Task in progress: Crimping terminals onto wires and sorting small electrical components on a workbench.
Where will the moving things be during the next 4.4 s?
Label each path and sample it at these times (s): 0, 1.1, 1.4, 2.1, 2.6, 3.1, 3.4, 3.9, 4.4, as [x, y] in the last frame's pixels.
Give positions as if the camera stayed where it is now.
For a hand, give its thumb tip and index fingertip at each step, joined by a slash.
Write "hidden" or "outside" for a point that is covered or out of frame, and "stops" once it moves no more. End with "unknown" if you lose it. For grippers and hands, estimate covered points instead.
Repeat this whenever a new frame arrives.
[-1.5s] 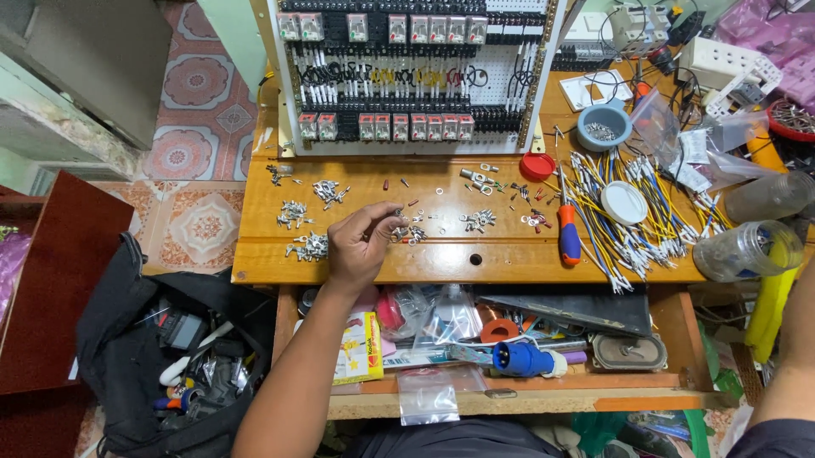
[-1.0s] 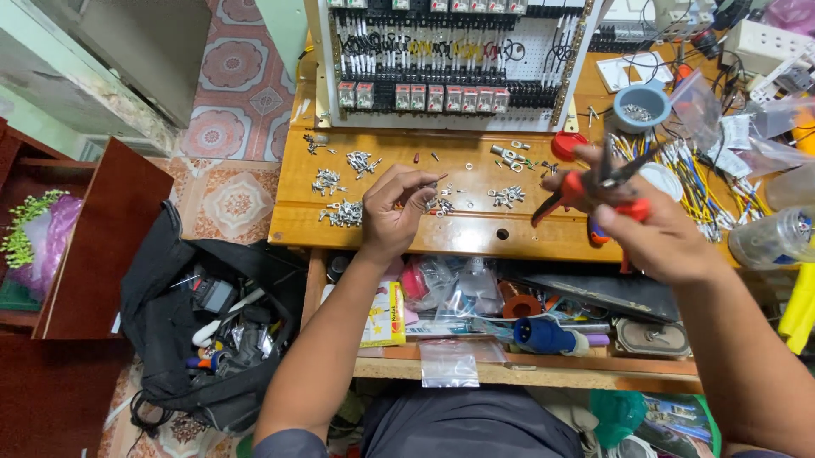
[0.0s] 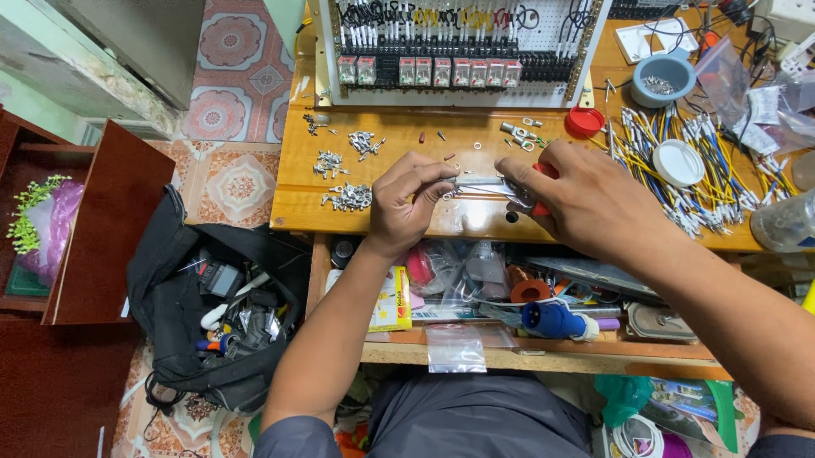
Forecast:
orange-handled snips: [525, 193] [528, 200] [519, 189] [500, 192] [512, 192] [522, 191] [525, 189] [519, 209] [504, 196]
left hand: [454, 178]/[459, 169] [432, 179]/[440, 172] [436, 188]/[445, 175] [443, 179]/[443, 166] [445, 178]/[446, 165] [446, 182]/[448, 170] [450, 185]/[450, 172] [451, 186]/[452, 177] [447, 181]/[447, 166]
right hand: [533, 208]/[509, 168] [519, 217]/[505, 174] [522, 193]/[500, 151] [493, 199]/[482, 161] [516, 201]/[496, 163] [531, 197]/[503, 153] [538, 198]/[505, 155] [499, 222]/[483, 182] [490, 206]/[488, 168]

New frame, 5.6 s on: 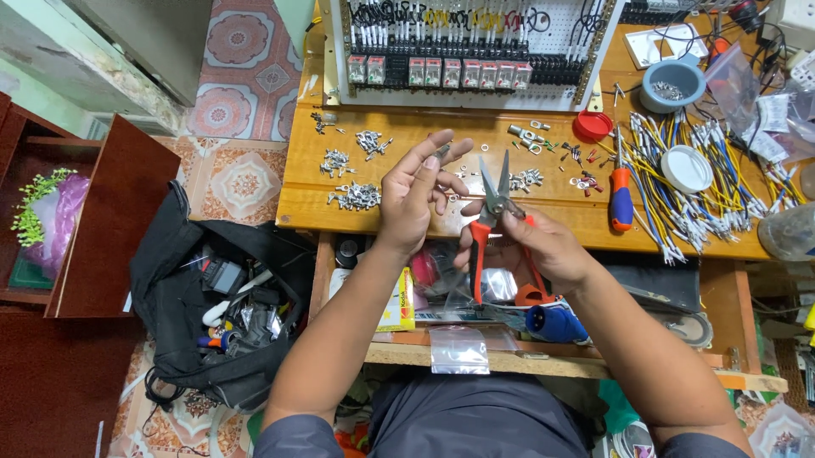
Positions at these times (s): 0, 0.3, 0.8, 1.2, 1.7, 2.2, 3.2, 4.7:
orange-handled snips: [497, 218] [516, 225] [505, 241] [506, 240] [487, 239] [516, 221] [515, 221] [517, 227]
small metal crimp terminal: [442, 151] [452, 167] [459, 190] [459, 193] [455, 184] [459, 181] [470, 185] [464, 179]
left hand: [434, 160]/[447, 134] [443, 164]/[459, 156] [449, 175]/[462, 182] [453, 178]/[468, 192] [443, 173]/[460, 174] [443, 171]/[455, 171] [457, 189]/[473, 174] [466, 188]/[456, 164]
right hand: [503, 218]/[466, 213] [507, 227]/[479, 220] [500, 243]/[481, 255] [499, 241]/[487, 260] [476, 240]/[462, 259] [495, 230]/[495, 193] [500, 225]/[504, 187] [492, 232]/[495, 199]

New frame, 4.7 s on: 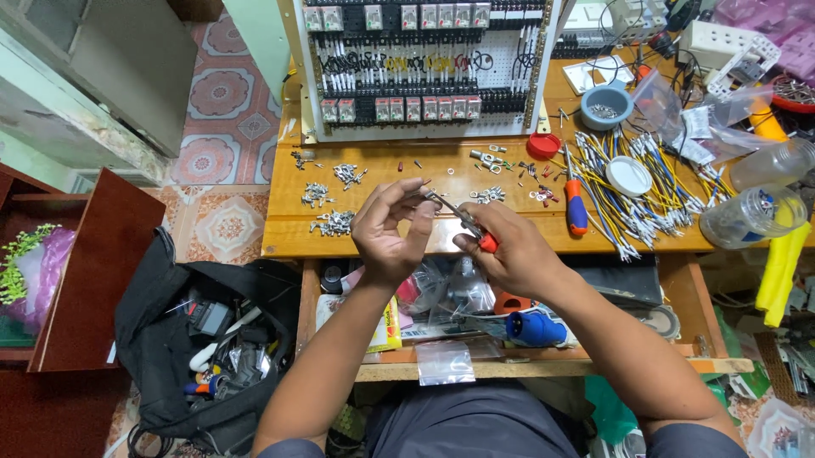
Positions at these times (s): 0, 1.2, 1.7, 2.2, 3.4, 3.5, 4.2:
orange-handled snips: [475, 230] hidden [750, 57] [713, 97] [695, 122] stops
small metal crimp terminal: [427, 193] [281, 124] [414, 149] hidden hidden hidden hidden
left hand: [429, 201]/[418, 181] [275, 129]/[285, 113] [411, 146]/[418, 141] [451, 144]/[479, 148] [374, 172]/[375, 166] [391, 172]/[390, 164] [416, 220]/[418, 198]

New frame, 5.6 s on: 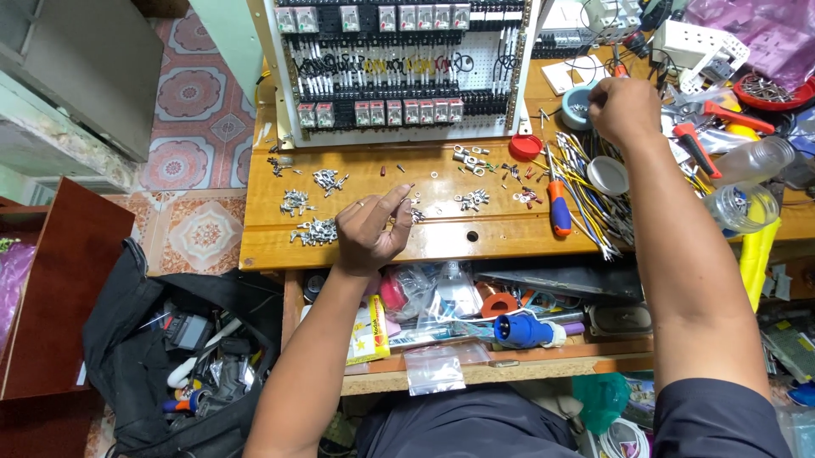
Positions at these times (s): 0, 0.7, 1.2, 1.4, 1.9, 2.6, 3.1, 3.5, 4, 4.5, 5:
left hand: [404, 202]/[406, 188] [406, 196]/[406, 188] [408, 219]/[408, 206] [406, 215]/[406, 204] [406, 199]/[407, 191] [408, 194]/[407, 193] [423, 207]/[424, 205] [429, 207]/[430, 209] [427, 209]/[426, 214] [428, 209]/[426, 213] [422, 201]/[426, 199]
right hand: [590, 108]/[591, 97] [462, 176]/[459, 164] [428, 205]/[421, 200] [429, 204]/[427, 194] [432, 198]/[438, 194] [437, 202]/[437, 197] [433, 210]/[431, 203] [436, 208]/[436, 206] [429, 217]/[434, 214] [431, 216]/[436, 214] [454, 194]/[455, 194]

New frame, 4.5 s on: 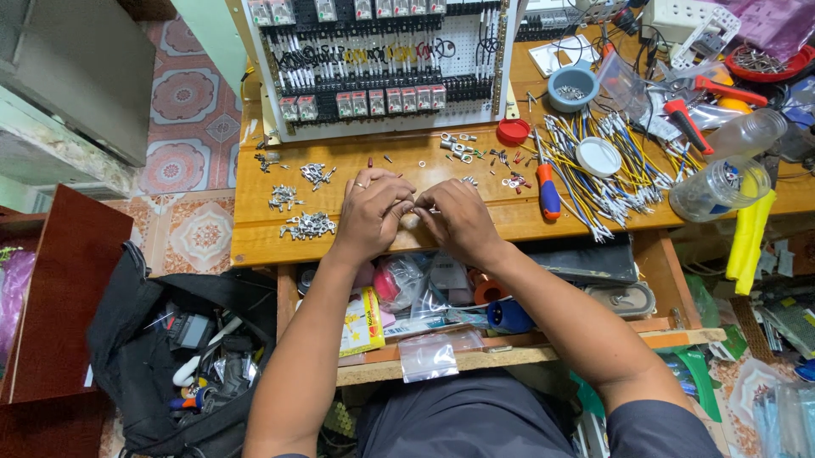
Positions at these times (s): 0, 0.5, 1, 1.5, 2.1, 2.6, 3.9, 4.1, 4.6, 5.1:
left hand: [413, 201]/[412, 205] [407, 193]/[411, 192] [408, 193]/[406, 186] [406, 191]/[403, 183] [391, 191]/[396, 180] [377, 184]/[384, 169] [413, 196]/[417, 200] [417, 196]/[416, 190] [407, 188]/[404, 176] [404, 181]/[404, 173]
right hand: [417, 208]/[421, 205] [438, 185]/[439, 184] [534, 99]/[536, 105] [585, 80]/[591, 73] [559, 69]/[568, 62] [412, 191]/[405, 188] [422, 198]/[419, 192] [457, 198]/[458, 193] [530, 153]/[533, 147] [582, 110]/[581, 97]

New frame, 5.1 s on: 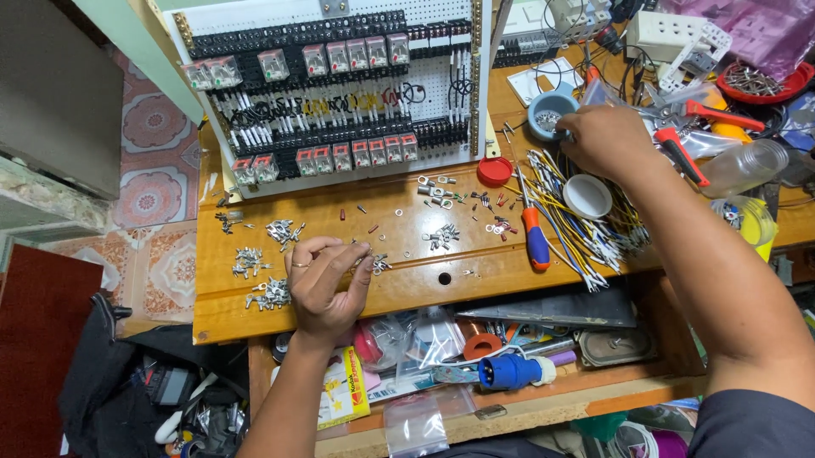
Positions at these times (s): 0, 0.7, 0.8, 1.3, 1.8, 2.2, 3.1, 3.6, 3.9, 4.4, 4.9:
blue plastic cup of terminals: [551, 116] [440, 236] [416, 262] [397, 281] [396, 274] [396, 276] [393, 279] [398, 278] [403, 280] [404, 282] [386, 262]
left hand: [370, 255]/[370, 247] [426, 302]/[392, 241] [429, 304]/[393, 239] [415, 294]/[392, 246] [418, 291]/[381, 243] [413, 285]/[379, 242] [418, 296]/[381, 237] [412, 295]/[383, 235] [418, 299]/[392, 238] [418, 300]/[391, 237] [405, 278]/[360, 225]
right hand: [566, 143]/[563, 129] [466, 262]/[462, 254] [449, 285]/[448, 277] [415, 277]/[417, 278] [422, 264]/[417, 251] [418, 274]/[425, 267] [397, 278]/[402, 273] [414, 271]/[415, 269] [413, 271]/[411, 268] [413, 269]/[410, 263] [487, 257]/[490, 250]

